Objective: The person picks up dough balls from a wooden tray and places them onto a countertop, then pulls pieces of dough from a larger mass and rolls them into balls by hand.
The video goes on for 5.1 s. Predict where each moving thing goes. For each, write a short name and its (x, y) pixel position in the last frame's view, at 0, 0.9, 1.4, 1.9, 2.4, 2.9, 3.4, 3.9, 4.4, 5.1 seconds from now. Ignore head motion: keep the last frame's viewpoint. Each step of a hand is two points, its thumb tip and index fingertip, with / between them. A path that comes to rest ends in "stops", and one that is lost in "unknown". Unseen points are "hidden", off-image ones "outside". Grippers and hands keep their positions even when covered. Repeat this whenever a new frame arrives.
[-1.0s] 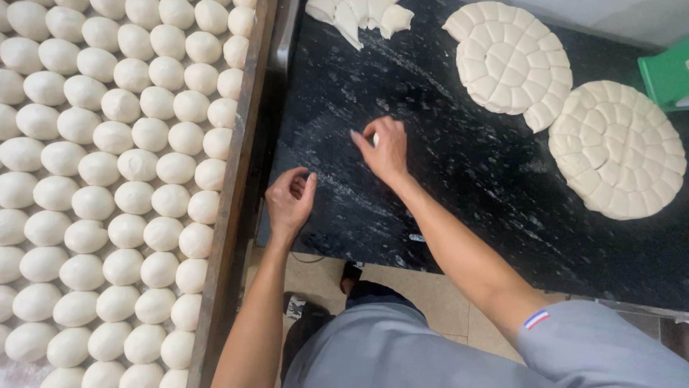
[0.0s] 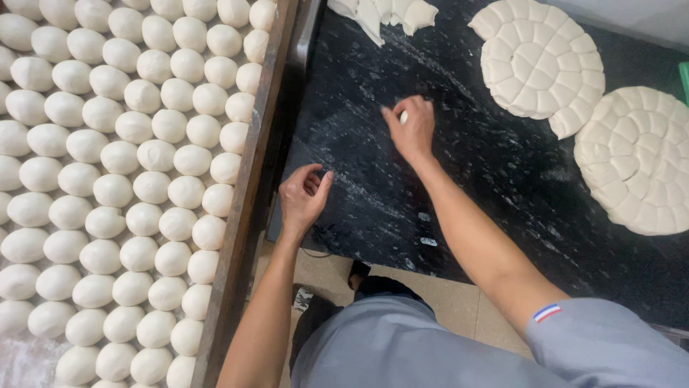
round white dough ball: (406, 116) (377, 123) (42, 326) (31, 341) stops
small white dough piece: (419, 15) (419, 15) (419, 15) (419, 15) (419, 15) (425, 3) (435, 129) (411, 148) (390, 166) (408, 108)
left hand: (330, 173)/(320, 165) (219, 192)/(218, 173) outside/(6, 371) (51, 304)/(64, 279) (330, 136)/(334, 132) (359, 137)/(349, 136) (351, 153)/(340, 144) (336, 165)/(326, 157) stops
right hand: (387, 109)/(397, 110) (371, 140)/(369, 113) (55, 339)/outside (81, 210)/(50, 183) (407, 25)/(411, 17) (409, 21)/(419, 3) (439, 143)/(435, 121) (380, 168)/(382, 165) (377, 164)/(383, 159) (392, 102)/(401, 101)

